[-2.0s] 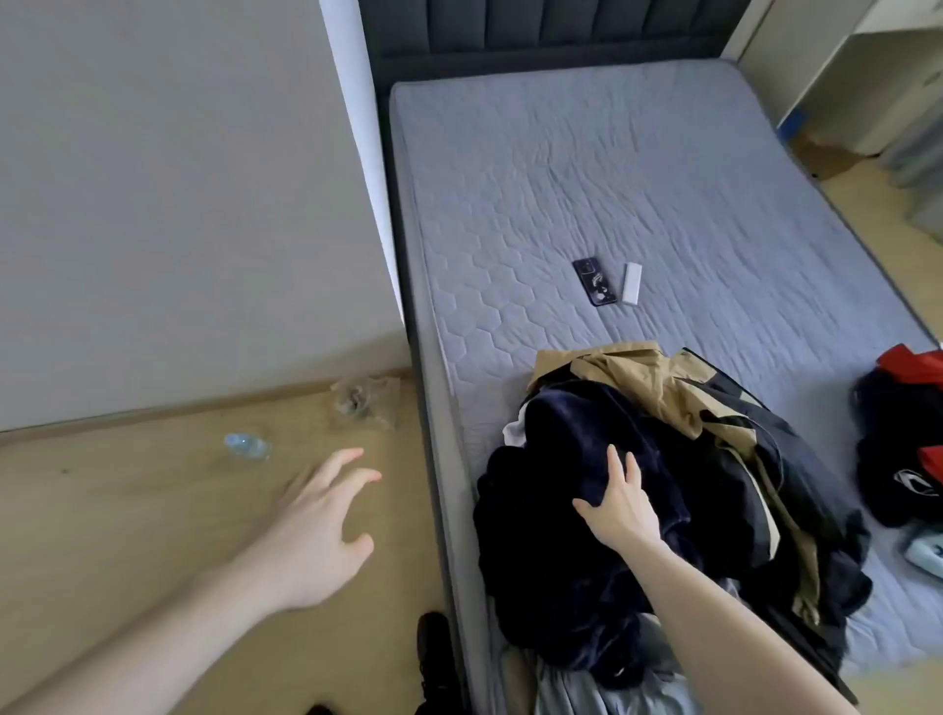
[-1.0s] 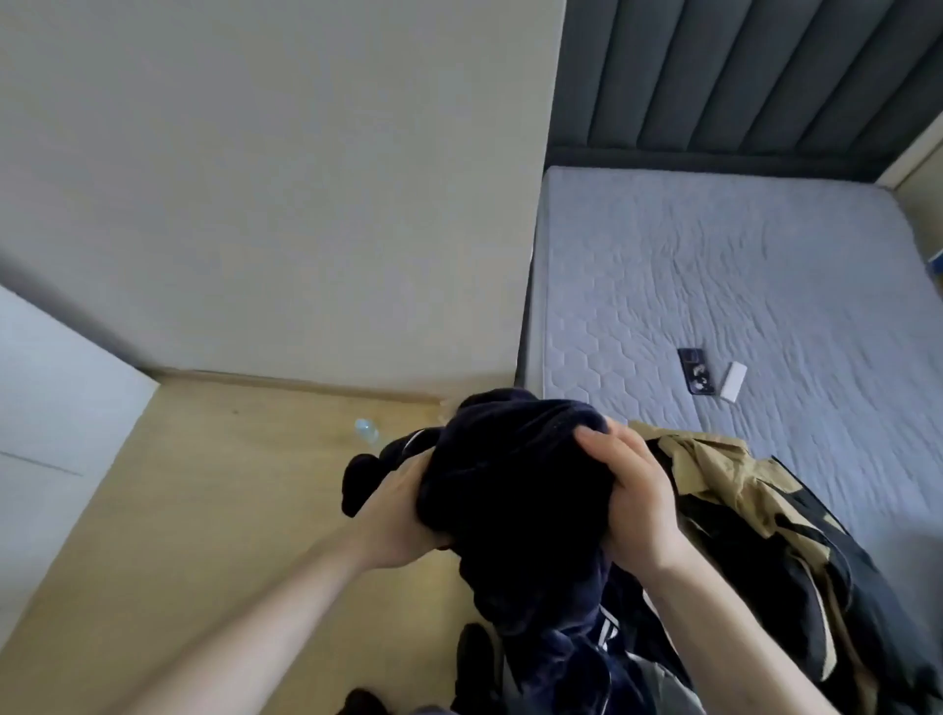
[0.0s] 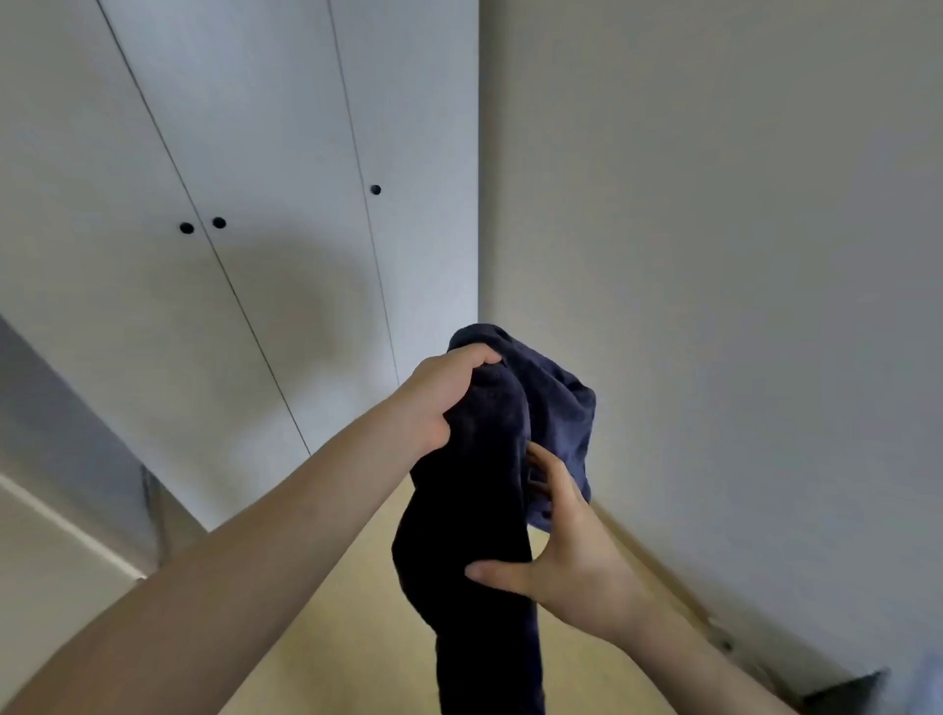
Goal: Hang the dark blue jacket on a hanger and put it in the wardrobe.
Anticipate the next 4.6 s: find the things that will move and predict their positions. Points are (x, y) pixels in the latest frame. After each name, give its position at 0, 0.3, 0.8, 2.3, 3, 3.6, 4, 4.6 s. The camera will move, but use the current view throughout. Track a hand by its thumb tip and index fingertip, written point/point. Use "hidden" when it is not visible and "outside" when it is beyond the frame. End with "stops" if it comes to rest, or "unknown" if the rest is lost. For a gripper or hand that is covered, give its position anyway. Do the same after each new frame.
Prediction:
dark blue jacket: (486, 494) (397, 454) (310, 358) (226, 293) (271, 326) (390, 336) (423, 332) (381, 313)
white wardrobe door: (125, 251) (125, 251) (125, 251) outside outside outside outside outside
white wardrobe door: (280, 206) (280, 206) (280, 206) (265, 123) (269, 117) (354, 134) (393, 155) (390, 173)
left hand: (504, 355)/(499, 368) (347, 346)/(354, 351) (196, 305)/(203, 305) (167, 244)/(182, 233) (125, 301)/(112, 286) (125, 335)/(44, 341) (260, 300)/(231, 279) (352, 332)/(350, 327)
right hand: (471, 573)/(514, 449) (462, 399)/(428, 382) (323, 299)/(303, 301) (220, 239)/(200, 215) (277, 264)/(257, 243) (376, 275)/(374, 248) (414, 273)/(417, 233) (361, 194)/(346, 173)

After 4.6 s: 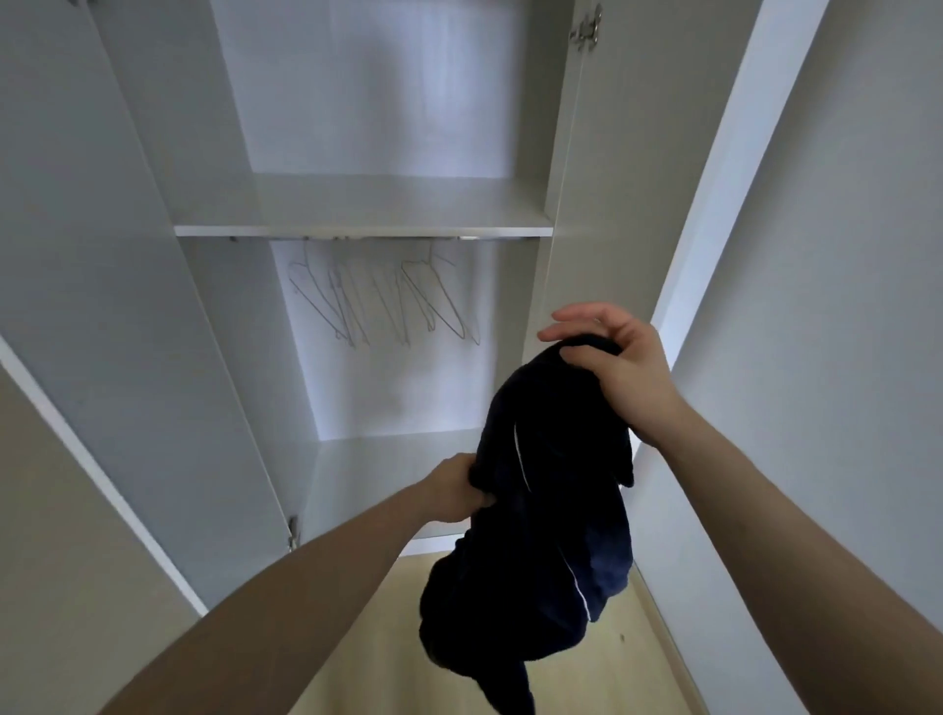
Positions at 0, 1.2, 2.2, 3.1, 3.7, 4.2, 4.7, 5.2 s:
dark blue jacket: (538, 523) (384, 471) (483, 520) (491, 600) (400, 542) (358, 433) (364, 378) (344, 438)
left hand: (489, 498)/(489, 486) (400, 266)/(390, 319) (356, 482)/(348, 469) (469, 492)/(452, 472) (288, 475)/(295, 469) (355, 279)/(349, 292) (340, 196)/(347, 213) (246, 298)/(248, 315)
right hand: (569, 353)/(558, 322) (409, 524)/(438, 495) (491, 418)/(507, 423) (576, 599)/(558, 595) (451, 496)/(481, 497) (492, 404)/(505, 414) (337, 503)/(316, 557) (439, 406)/(446, 400)

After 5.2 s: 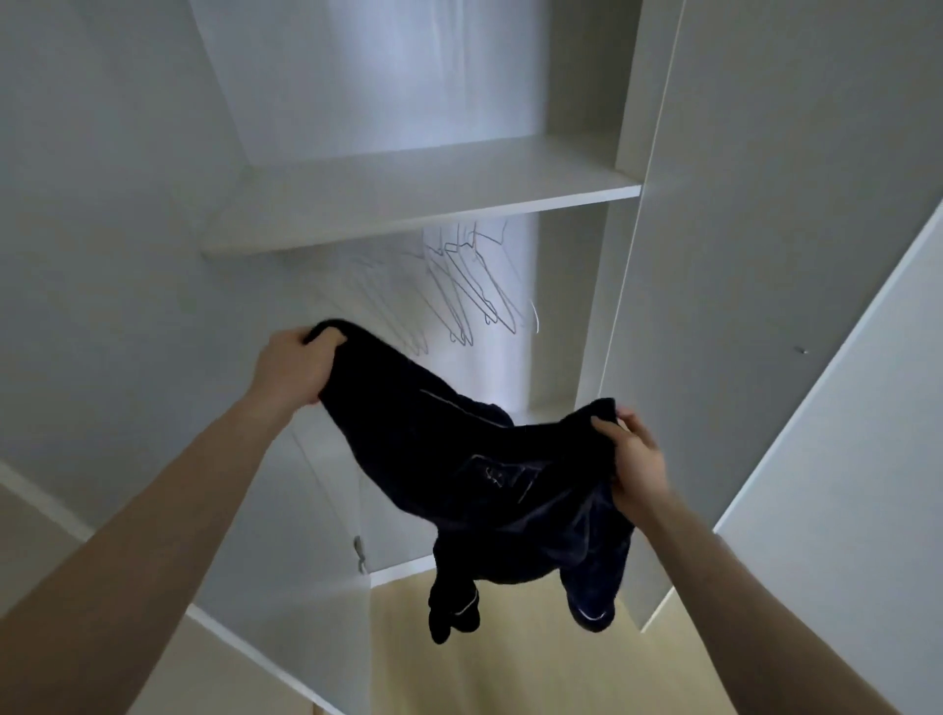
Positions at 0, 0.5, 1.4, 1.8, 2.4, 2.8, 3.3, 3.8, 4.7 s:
dark blue jacket: (494, 486) (502, 533) (493, 408) (472, 369) (469, 410) (475, 428) (430, 504) (412, 564) (416, 525)
white wire hanger: (519, 283) (519, 283) (519, 283) (516, 277) (520, 275) (547, 276) (584, 389) (542, 461) (477, 461)
left hand: (339, 332)/(341, 353) (468, 417)/(487, 369) (439, 366)/(451, 360) (439, 343)/(429, 343) (413, 364)/(409, 376) (436, 390)/(442, 383) (373, 434)/(392, 427) (369, 435)/(395, 424) (407, 382)/(427, 359)
right hand: (588, 425)/(596, 418) (494, 398)/(496, 376) (541, 295)/(547, 291) (520, 294)/(526, 294) (524, 289)/(518, 297) (561, 301)/(552, 305) (624, 419)/(607, 424) (658, 443)/(648, 466) (577, 470)/(580, 504)

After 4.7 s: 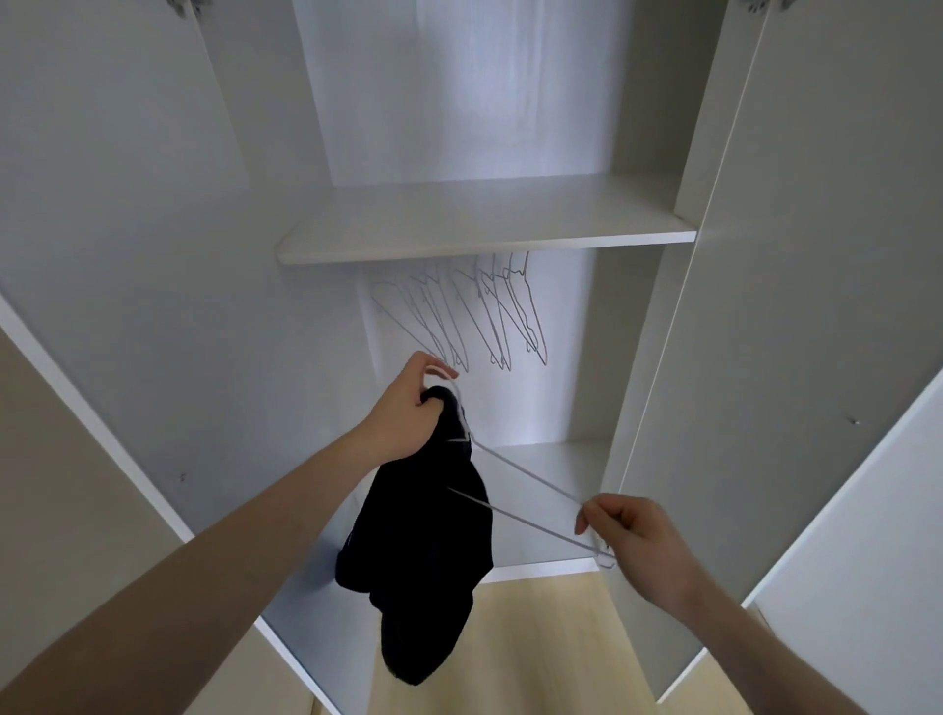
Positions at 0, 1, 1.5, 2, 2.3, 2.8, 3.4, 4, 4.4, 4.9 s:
dark blue jacket: (420, 531) (451, 490) (423, 461) (456, 497) (496, 502) (486, 471) (501, 490) (531, 519) (561, 503) (639, 499)
white wire hanger: (486, 479) (519, 398) (509, 357) (481, 342) (495, 370) (487, 331) (471, 346) (511, 356) (556, 346) (651, 344)
left hand: (431, 395)/(453, 375) (440, 325)/(441, 333) (417, 282)/(422, 293) (393, 357)/(392, 365) (433, 387)/(428, 394) (429, 352)/(429, 372) (441, 352)/(441, 376) (526, 371)/(510, 383) (564, 355)/(540, 366) (563, 337)/(559, 322)
right hand: (585, 506)/(582, 540) (640, 490)/(603, 472) (525, 521)/(521, 510) (643, 422)/(652, 430) (546, 372)/(541, 363) (609, 417)/(609, 378) (565, 376)/(560, 391) (548, 402)/(545, 420) (636, 435)/(650, 475) (694, 440)/(692, 479)

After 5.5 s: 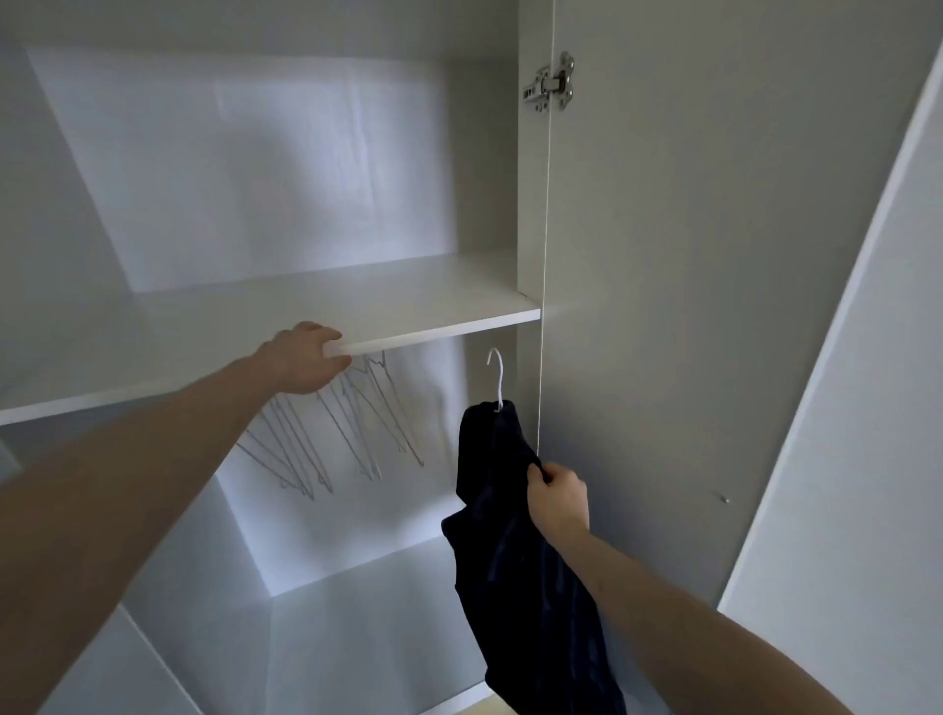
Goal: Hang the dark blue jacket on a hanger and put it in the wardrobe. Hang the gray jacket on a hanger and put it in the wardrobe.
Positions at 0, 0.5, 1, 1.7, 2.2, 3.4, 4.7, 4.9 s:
dark blue jacket: (523, 568) (485, 506) (486, 484) (490, 487) (484, 484) (483, 468) stops
white wire hanger: (500, 405) (475, 350) hidden hidden hidden hidden (447, 340) (447, 340)
pinkish wire hanger: (398, 410) (398, 410) (398, 410) (398, 410) (398, 410) (408, 402) (439, 491) (460, 553)
left hand: (349, 356)/(336, 333) (352, 333)/(334, 325) (348, 338)/(333, 328) (350, 335)/(333, 326) (355, 332)/(334, 327) (345, 341)/(331, 326) (375, 515)/(385, 495) (379, 608)/(392, 568)
right hand: (536, 469)/(539, 496) (504, 406)/(501, 422) (493, 371)/(490, 388) (494, 377)/(495, 385) (493, 418)/(504, 408) (436, 426)/(429, 427) (511, 550)/(493, 558) (555, 648)/(529, 660)

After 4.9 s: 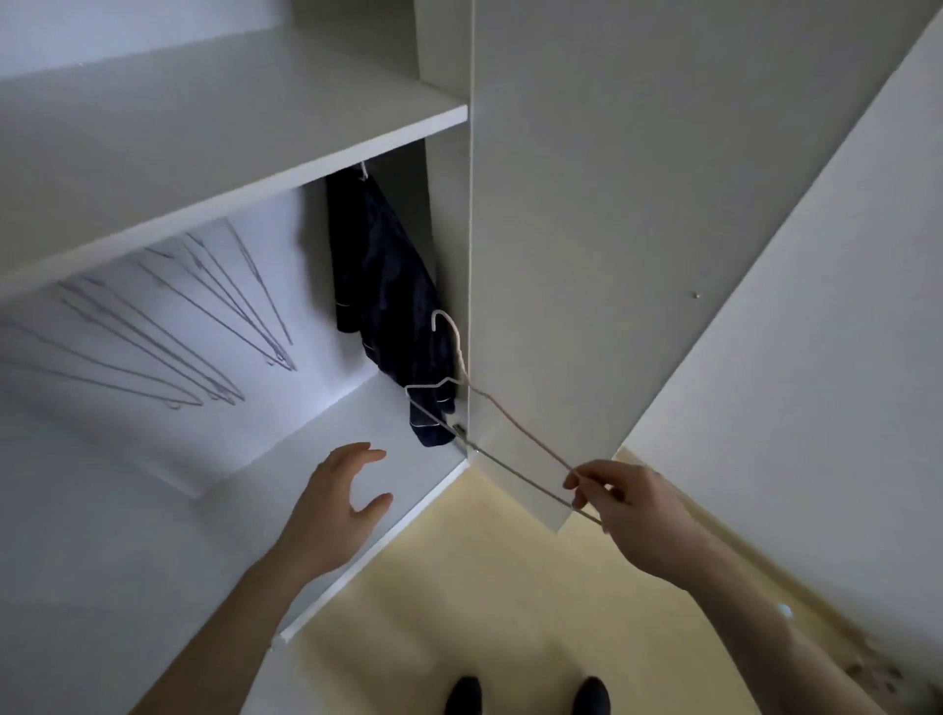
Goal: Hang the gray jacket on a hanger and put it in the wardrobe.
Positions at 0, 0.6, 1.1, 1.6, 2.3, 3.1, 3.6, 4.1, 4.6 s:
pinkish wire hanger: (479, 425) outside outside outside hidden hidden hidden hidden hidden
left hand: (387, 495)/(383, 454) (703, 594)/(686, 607) outside outside outside outside unknown
right hand: (587, 475)/(569, 493) outside outside unknown

